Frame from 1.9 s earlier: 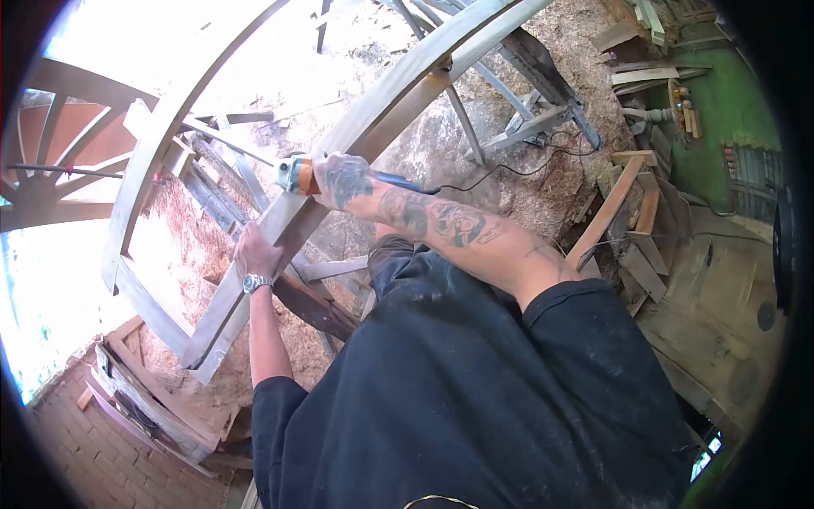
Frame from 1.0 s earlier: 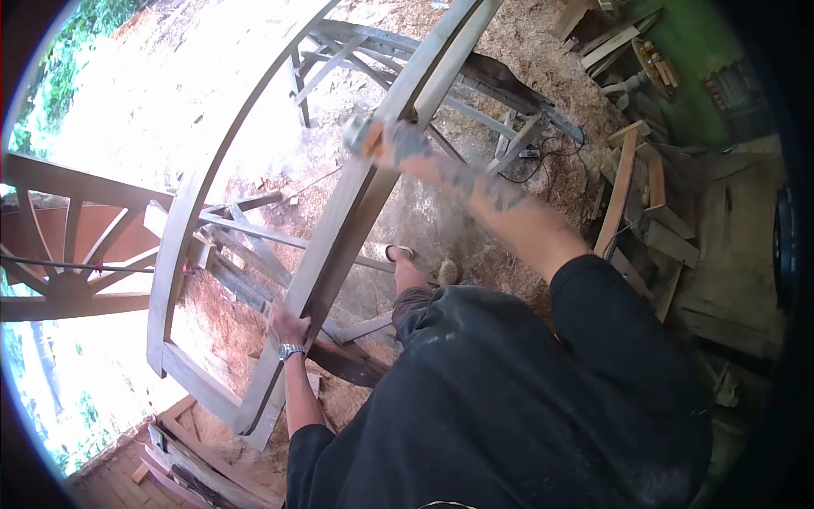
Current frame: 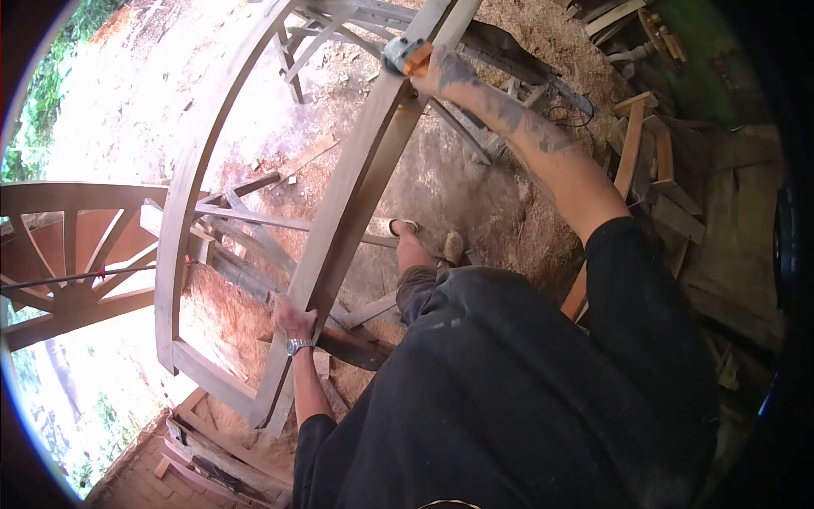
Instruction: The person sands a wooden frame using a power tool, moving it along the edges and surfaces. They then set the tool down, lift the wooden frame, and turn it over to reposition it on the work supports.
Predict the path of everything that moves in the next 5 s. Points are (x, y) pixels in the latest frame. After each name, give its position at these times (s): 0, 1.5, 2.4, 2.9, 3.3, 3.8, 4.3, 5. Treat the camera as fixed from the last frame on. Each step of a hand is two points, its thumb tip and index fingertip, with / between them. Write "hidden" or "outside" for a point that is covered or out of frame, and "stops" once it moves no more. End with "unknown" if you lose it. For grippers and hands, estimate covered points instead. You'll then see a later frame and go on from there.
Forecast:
orange and black angle grinder: (422, 64) (455, 58) (451, 52) (344, 174) (435, 55) (358, 165) (417, 112) (345, 234)
right hand: (412, 76)/(436, 59) (424, 61)/(455, 39) (423, 55)/(451, 39) (347, 186)/(357, 164) (413, 66)/(437, 48) (354, 181)/(370, 154) (401, 127)/(425, 99) (350, 245)/(353, 220)

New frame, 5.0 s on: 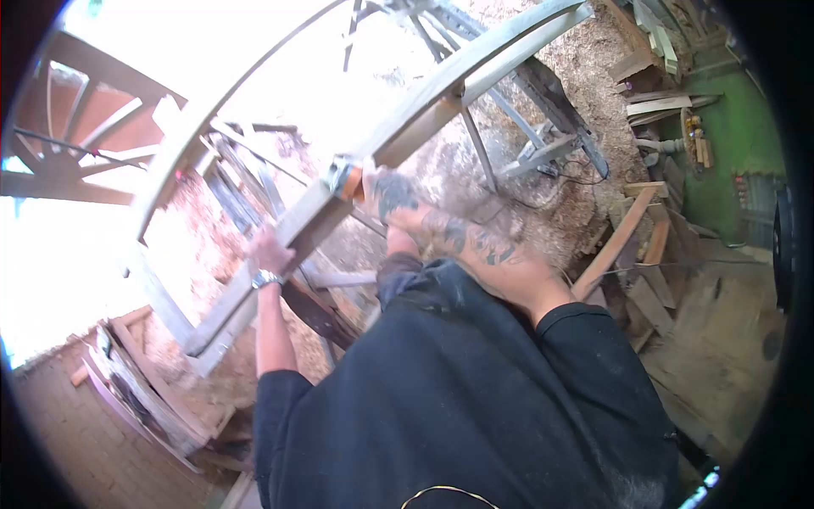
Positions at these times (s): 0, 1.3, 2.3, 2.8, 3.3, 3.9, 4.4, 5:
orange and black angle grinder: (359, 183) hidden (561, 231) (569, 248) (575, 230) (578, 218) (575, 207) (584, 200)
right hand: (359, 195)/(370, 175) (559, 226)/(547, 226) (582, 214)/(567, 221) (589, 233)/(572, 238) (594, 211)/(577, 219) (593, 199)/(578, 209) (592, 182)/(576, 193) (597, 181)/(584, 192)

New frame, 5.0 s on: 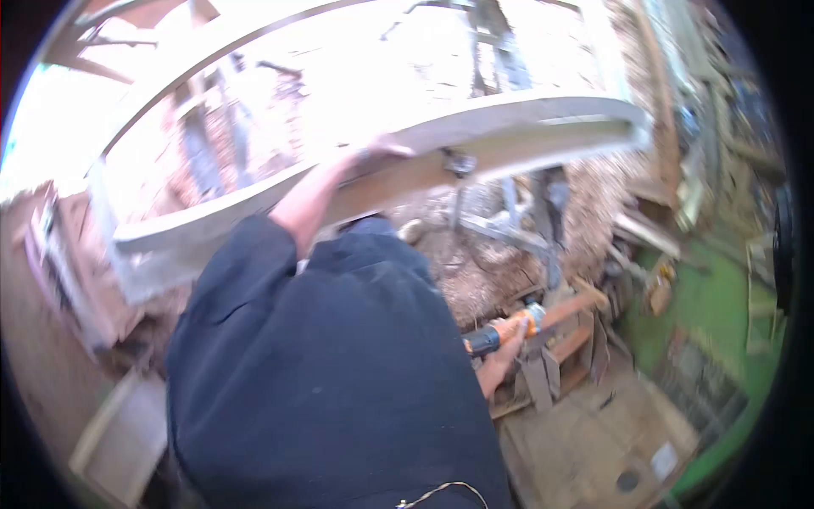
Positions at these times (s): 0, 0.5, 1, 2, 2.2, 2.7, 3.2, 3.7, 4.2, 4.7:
orange and black angle grinder: (505, 330) (540, 310) (547, 310) (537, 203) (542, 194) (531, 200) (450, 210) (476, 197) (511, 195) (472, 205)
left hand: (403, 157)/(391, 123) (404, 164)/(388, 129) (412, 183)/(402, 153) (325, 177)/(321, 181) stops
right hand: (525, 323)/(510, 321) (555, 296)/(542, 295) (568, 298)/(557, 294) (524, 196)/(544, 192) (528, 183)/(549, 182) (520, 189)/(540, 190) (439, 212)/(461, 196) (463, 198)/(489, 192) (498, 190)/(523, 188) (456, 209)/(481, 197)

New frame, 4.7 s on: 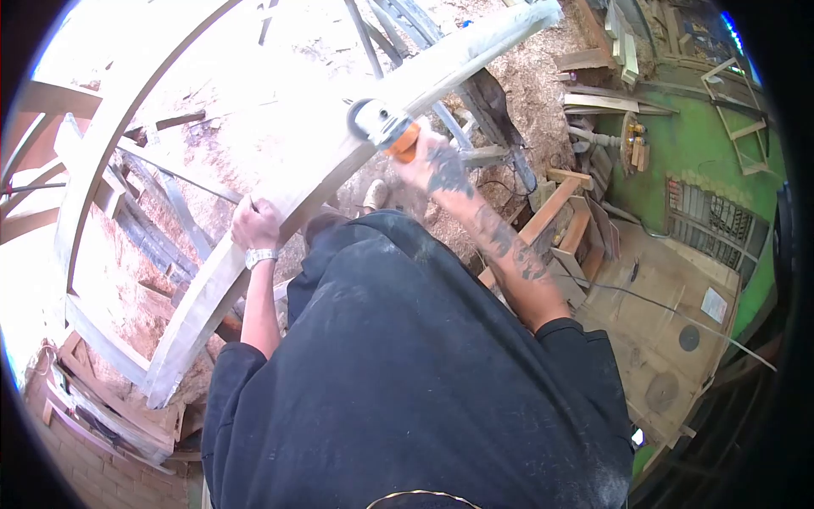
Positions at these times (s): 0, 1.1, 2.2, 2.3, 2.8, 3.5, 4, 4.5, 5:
orange and black angle grinder: (407, 145) (409, 125) (450, 93) (449, 96) (457, 95) (456, 95) (428, 115) (374, 150) (407, 124)
right hand: (394, 156)/(413, 133) (397, 134)/(422, 115) (435, 104)/(461, 91) (436, 103)/(464, 93) (445, 103)/(468, 94) (442, 105)/(467, 96) (419, 126)/(444, 112) (374, 163)/(394, 142) (397, 134)/(423, 119)

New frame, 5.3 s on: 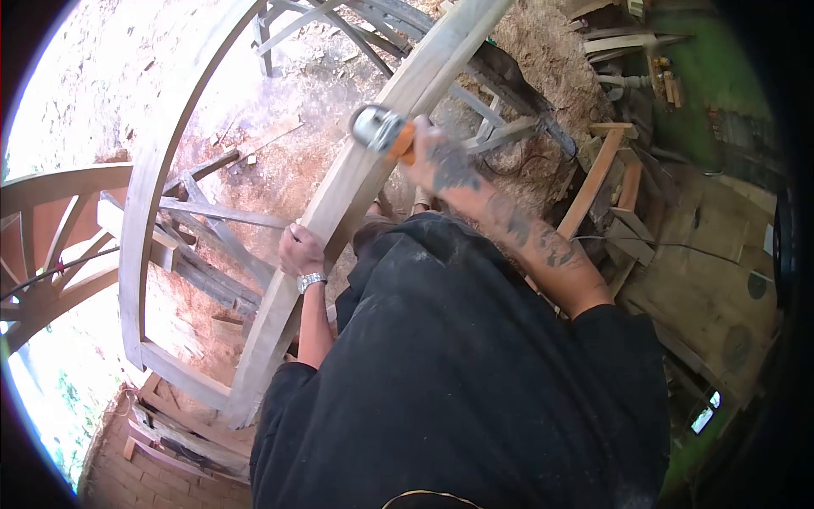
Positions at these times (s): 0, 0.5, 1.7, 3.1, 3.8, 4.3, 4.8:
orange and black angle grinder: (404, 143) (394, 161) (526, 253) (358, 224) (374, 197) (481, 50) outside
left hand: (294, 226)/(298, 232) (294, 225)/(299, 232) (443, 90)/(446, 51) (314, 268)/(287, 250) (302, 274)/(291, 254) (384, 155)/(352, 144) (413, 106)/(390, 91)
right hand: (403, 156)/(420, 131) (393, 174)/(409, 148) (539, 233)/(537, 239) (362, 233)/(364, 203) (380, 205)/(390, 176) (470, 60)/(487, 43) outside

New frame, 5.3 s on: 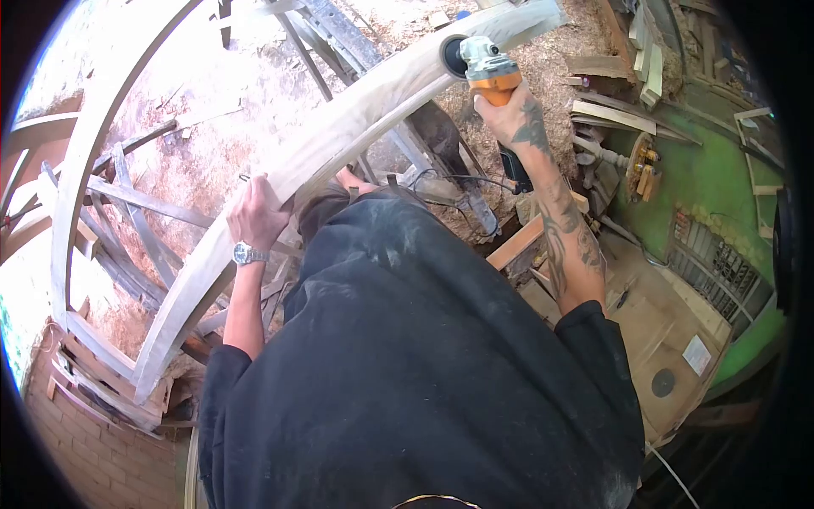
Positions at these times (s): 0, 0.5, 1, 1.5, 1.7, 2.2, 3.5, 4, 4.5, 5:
orange and black angle grinder: (499, 102) (487, 95) (464, 99) (463, 99) (458, 101) (448, 125) (523, 88) (527, 85) (473, 102) (542, 68)
right hand: (478, 97)/(508, 84) (461, 90)/(487, 72) (444, 108)/(468, 86) (443, 107)/(468, 83) (442, 110)/(465, 87) (435, 137)/(455, 105) (498, 83)/(519, 74) (506, 80)/(526, 73) (464, 106)/(489, 84) (522, 62)/(538, 64)

